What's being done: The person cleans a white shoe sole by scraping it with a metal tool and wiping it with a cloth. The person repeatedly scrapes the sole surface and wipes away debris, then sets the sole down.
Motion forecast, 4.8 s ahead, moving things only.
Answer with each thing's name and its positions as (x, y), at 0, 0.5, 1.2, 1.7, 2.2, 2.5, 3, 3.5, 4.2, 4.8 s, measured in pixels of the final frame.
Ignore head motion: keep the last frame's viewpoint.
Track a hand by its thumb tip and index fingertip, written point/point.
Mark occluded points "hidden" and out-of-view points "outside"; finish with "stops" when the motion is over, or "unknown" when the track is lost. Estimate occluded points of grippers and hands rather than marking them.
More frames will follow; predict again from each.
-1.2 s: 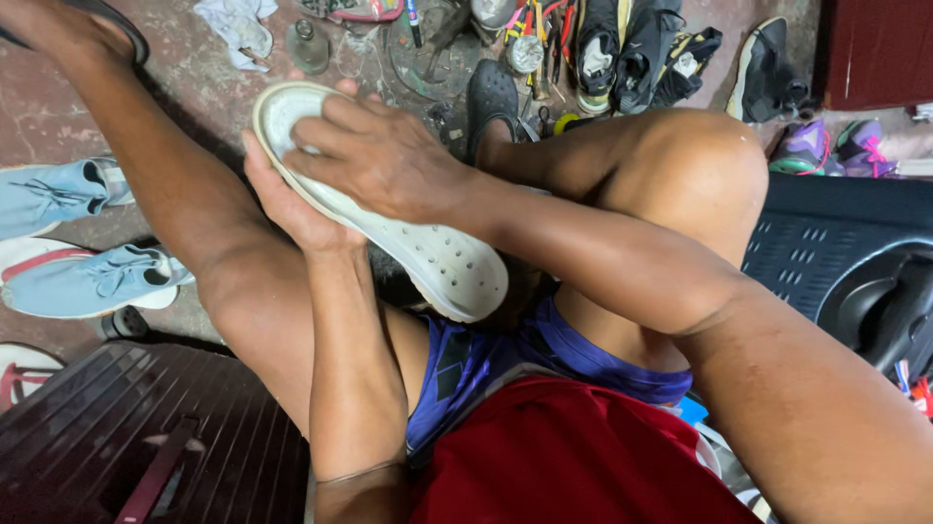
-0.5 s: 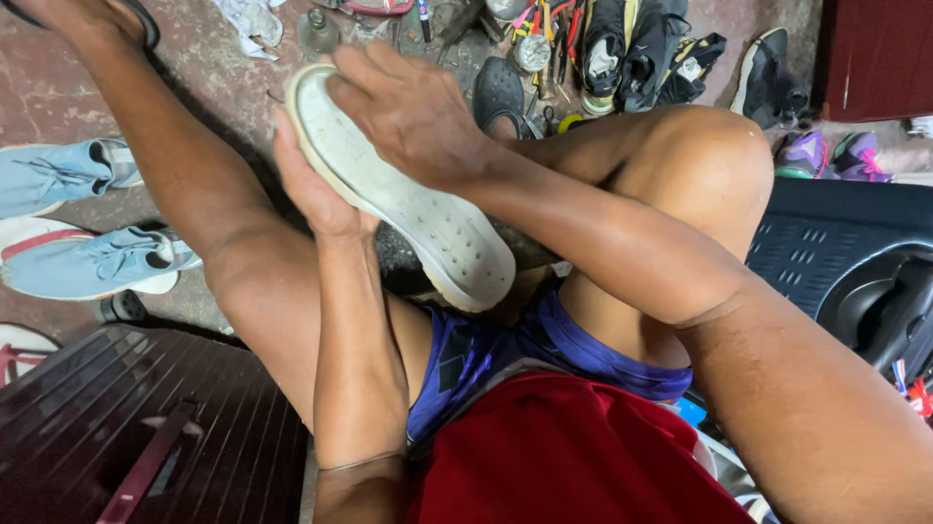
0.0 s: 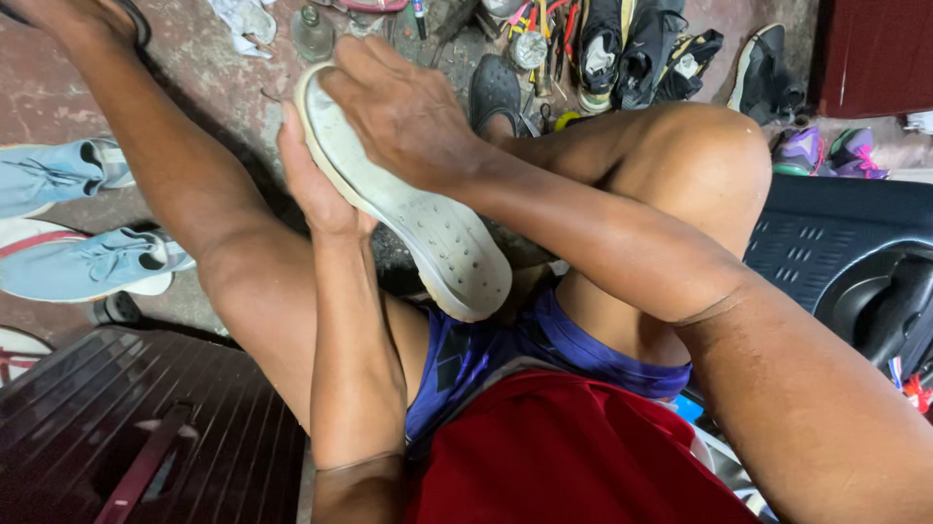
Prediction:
white shoe sole: (397, 201) (403, 192) (347, 197) (356, 233) (446, 183) (472, 148) (433, 113) (562, 88) (428, 96) (435, 76)
small wiping cloth: hidden hidden (303, 165) (421, 248) (475, 177) (477, 131) hidden hidden (529, 201) (529, 201)
left hand: (281, 106)/(336, 65) (279, 101)/(330, 65) (212, 126)/(275, 70) (199, 193)/(255, 114) (370, 230)/(401, 136) (406, 182)/(433, 111) (402, 152)/(386, 85) (585, 132)/(525, 51) (414, 118)/(412, 108) (458, 159)/(430, 111)
right hand: (345, 110)/(333, 85) (342, 94)/(335, 75) (318, 172)/(299, 155) (438, 252)/(429, 244) (528, 177)/(526, 162) (543, 145)/(541, 129) (551, 208)/(537, 200) (585, 188)/(553, 157) (507, 164)/(495, 141) (494, 163)/(474, 131)

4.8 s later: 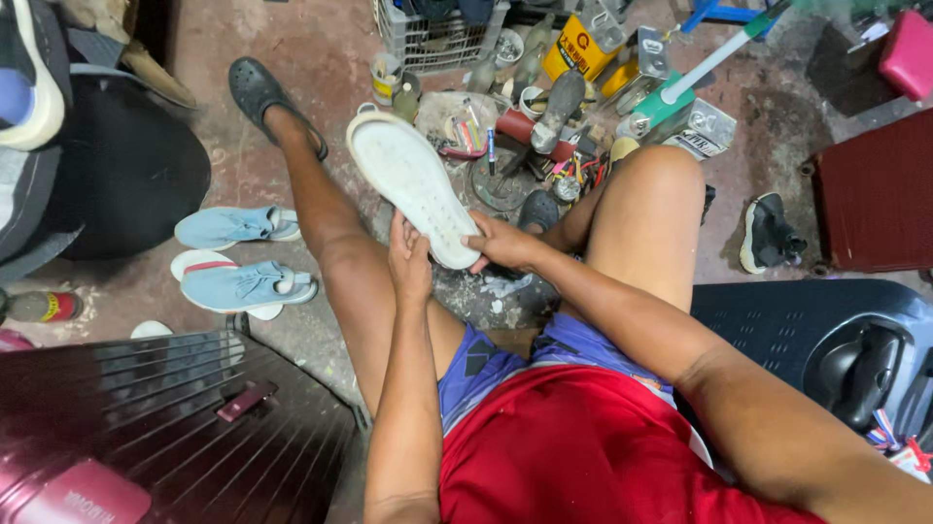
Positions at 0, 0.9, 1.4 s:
white shoe sole: (415, 186) (278, 313) (208, 196)
left hand: (428, 240)/(411, 208) (257, 341)/(273, 324) (139, 224)/(177, 225)
right hand: (455, 245)/(447, 226) (507, 253)/(493, 220) (506, 261)/(493, 231)

